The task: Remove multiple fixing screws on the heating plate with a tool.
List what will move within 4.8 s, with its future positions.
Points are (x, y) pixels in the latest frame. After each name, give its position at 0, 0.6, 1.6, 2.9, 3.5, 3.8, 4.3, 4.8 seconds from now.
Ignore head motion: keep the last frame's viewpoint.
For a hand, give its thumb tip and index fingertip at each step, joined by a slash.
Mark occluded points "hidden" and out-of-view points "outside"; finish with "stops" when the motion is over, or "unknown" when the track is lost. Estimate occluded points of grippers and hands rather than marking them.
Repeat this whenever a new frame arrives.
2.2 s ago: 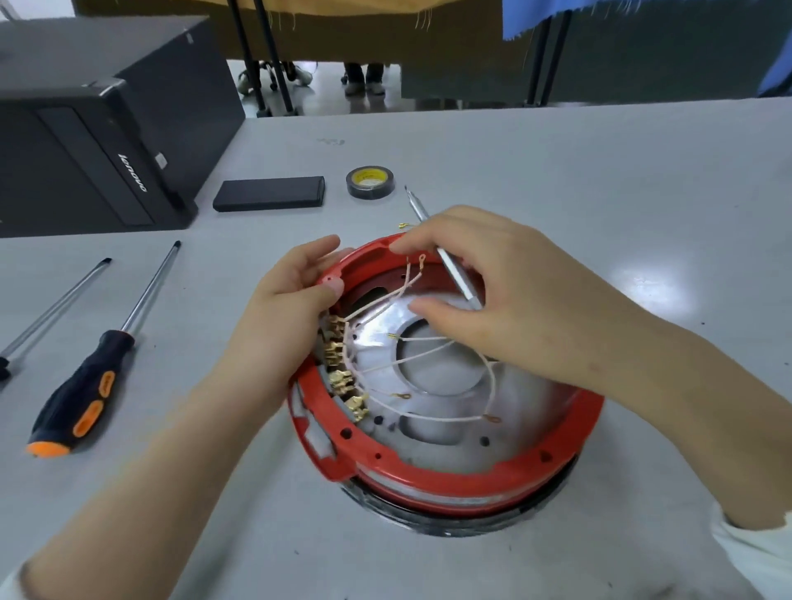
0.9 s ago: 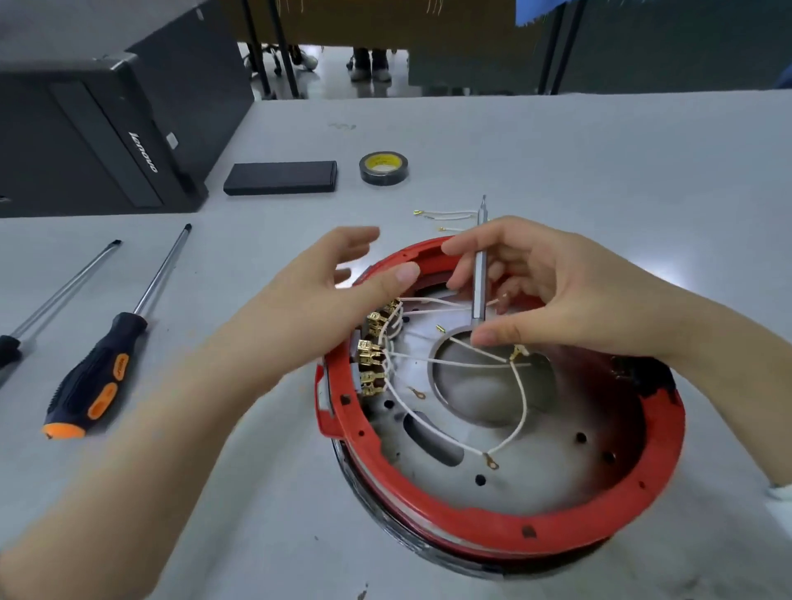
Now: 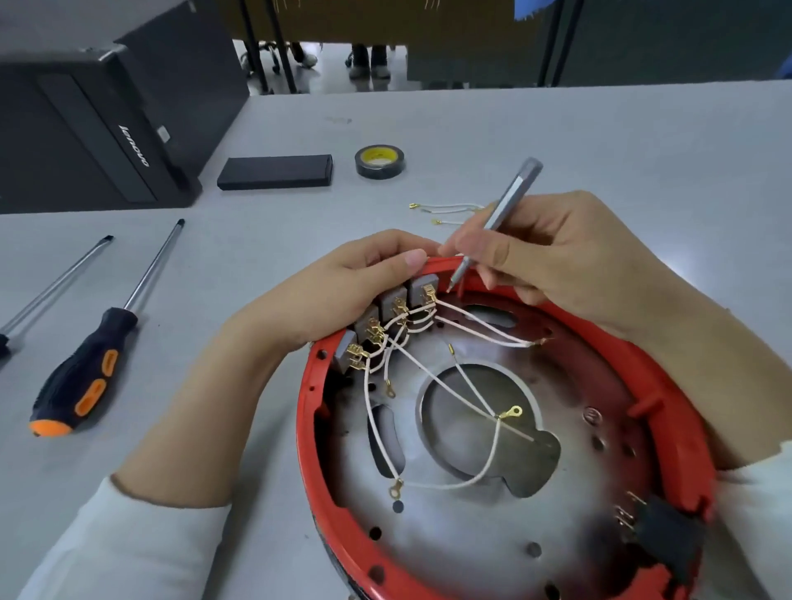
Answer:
round red-rimmed cooker base with wires: (495, 439) (501, 432) (502, 433) (500, 431) (500, 433) (500, 433) (496, 421) (497, 421)
slim silver precision screwdriver: (497, 219) (510, 245) (509, 249) (516, 256) (514, 255) (513, 252) (512, 256) (508, 277)
right hand: (456, 226)/(444, 247) (458, 246)/(498, 257) (455, 244)/(504, 260) (475, 260)/(504, 264) (469, 257)/(504, 265) (466, 261)/(504, 265) (464, 265)/(492, 267) (476, 277)/(442, 272)

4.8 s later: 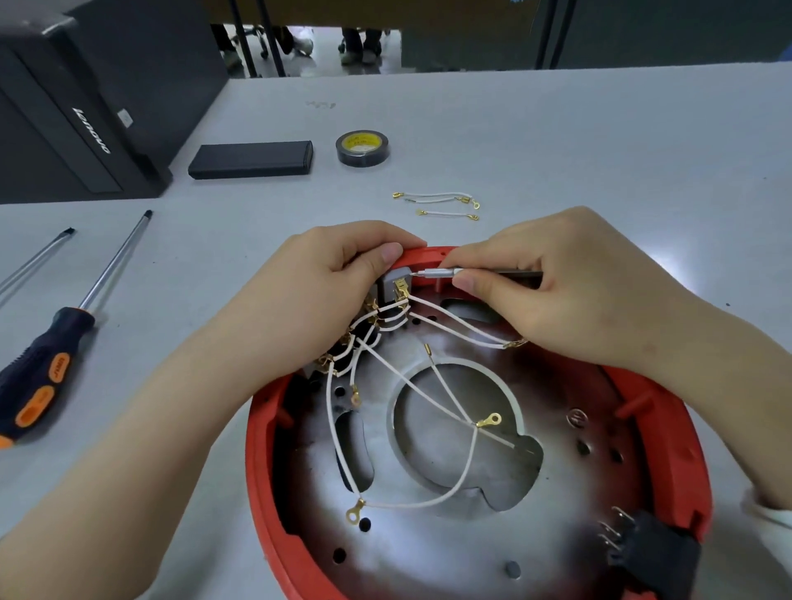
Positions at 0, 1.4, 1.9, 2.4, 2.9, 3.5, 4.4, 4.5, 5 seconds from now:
round red-rimmed cooker base with wires: (476, 433) (458, 440) stops
slim silver precision screwdriver: (489, 275) (482, 277) (484, 276) (481, 274) (481, 271) (451, 261) (461, 251) (462, 250) (467, 251)
right hand: (454, 275)/(417, 268) (450, 277)/(419, 280) (451, 279)/(424, 282) (449, 276)/(420, 279) (454, 273)/(424, 275) (455, 264)/(462, 270) (403, 258)/(447, 285) (433, 224)/(487, 258) (433, 256)/(448, 249)

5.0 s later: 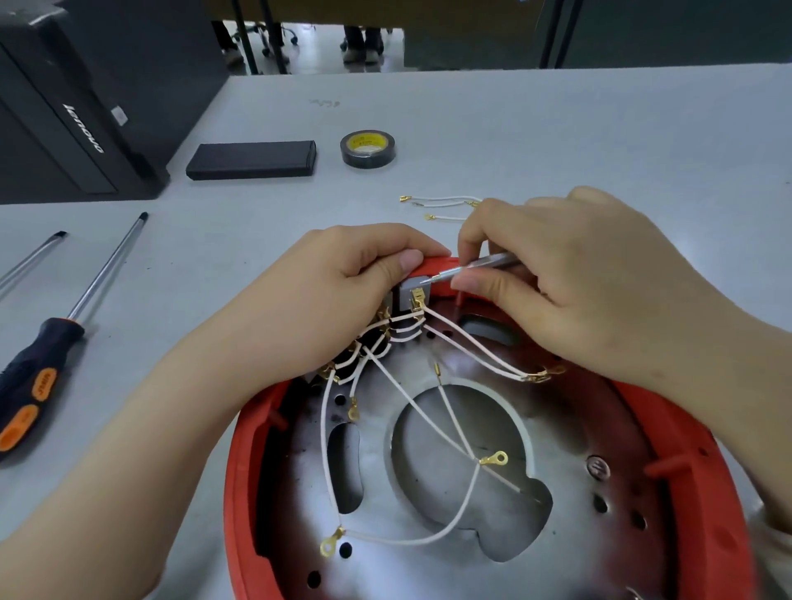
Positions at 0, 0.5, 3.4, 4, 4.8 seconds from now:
slim silver precision screwdriver: (488, 262) (489, 274) (467, 235) (461, 228) (469, 231)
left hand: (420, 251)/(460, 255) (421, 248)/(459, 249) (423, 245)/(455, 261) (423, 246)/(447, 270) (433, 271)/(427, 275)
right hand: (451, 268)/(465, 259) (460, 272)/(484, 278) (411, 284)/(436, 260) (419, 268)/(442, 250) (390, 219)/(437, 113)

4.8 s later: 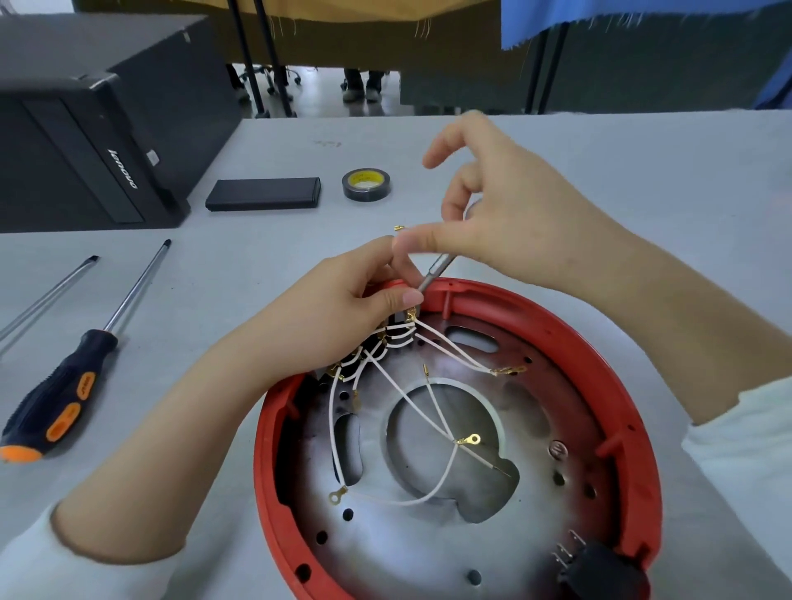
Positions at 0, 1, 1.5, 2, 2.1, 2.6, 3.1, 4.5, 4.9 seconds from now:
slim silver precision screwdriver: (447, 256) (428, 254) (415, 239) (415, 232) (426, 238) (446, 241) (454, 241) (457, 235) (472, 232)
left hand: (420, 289)/(414, 292) (400, 265)/(422, 286) (400, 267)/(428, 279) (401, 266)/(423, 286) (402, 267)/(426, 289) (411, 275)/(433, 279) (424, 302)/(426, 294) (416, 286)/(398, 242) (407, 238)/(411, 224)
right hand: (384, 247)/(420, 166) (408, 239)/(414, 255) (392, 214)/(399, 240) (392, 195)/(400, 234) (409, 204)/(410, 239) (436, 208)/(431, 241) (443, 209)/(444, 237) (433, 227)/(445, 234) (458, 214)/(464, 229)

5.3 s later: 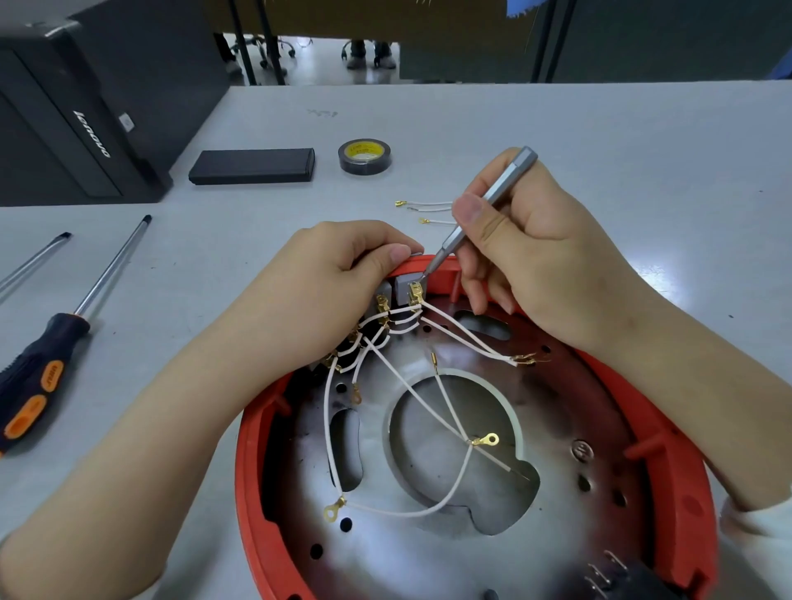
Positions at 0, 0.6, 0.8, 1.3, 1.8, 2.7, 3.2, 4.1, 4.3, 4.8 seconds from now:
slim silver precision screwdriver: (476, 214) (467, 215) (456, 212) (446, 203) (433, 200) (460, 204) (458, 205) (447, 203) stops
right hand: (457, 193)/(462, 211) (439, 196)/(452, 212) (427, 200)/(438, 215) (416, 185)/(427, 200) (402, 180)/(409, 193) (434, 178)/(443, 205) (433, 178)/(439, 205) (422, 182)/(420, 219) stops

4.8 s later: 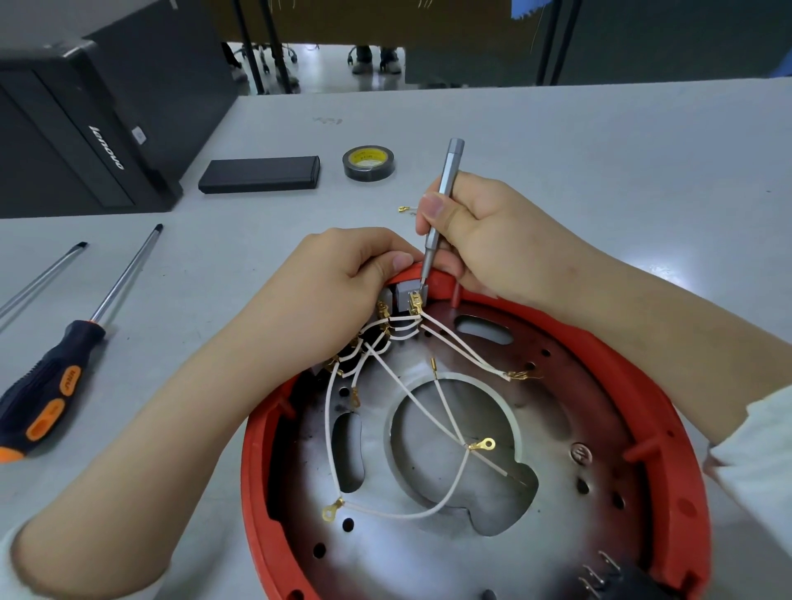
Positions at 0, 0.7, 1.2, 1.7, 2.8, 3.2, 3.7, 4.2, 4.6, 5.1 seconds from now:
slim silver precision screwdriver: (441, 212) (421, 207) (423, 208) (416, 209) (424, 207) (417, 210) (442, 199) (459, 214) (459, 215) (452, 215)
left hand: (402, 247)/(427, 260) (409, 247)/(423, 280) (413, 246)/(435, 272) (412, 245)/(430, 273) (412, 246)/(435, 266) (410, 248)/(433, 272) (411, 249)/(436, 269) stops
right hand: (416, 189)/(416, 227) (400, 187)/(400, 225) (402, 187)/(404, 226) (389, 189)/(395, 231) (399, 185)/(403, 226) (390, 189)/(397, 230) (418, 178)/(420, 220) (440, 190)/(436, 228) (441, 192)/(437, 230) (433, 194)/(427, 235)

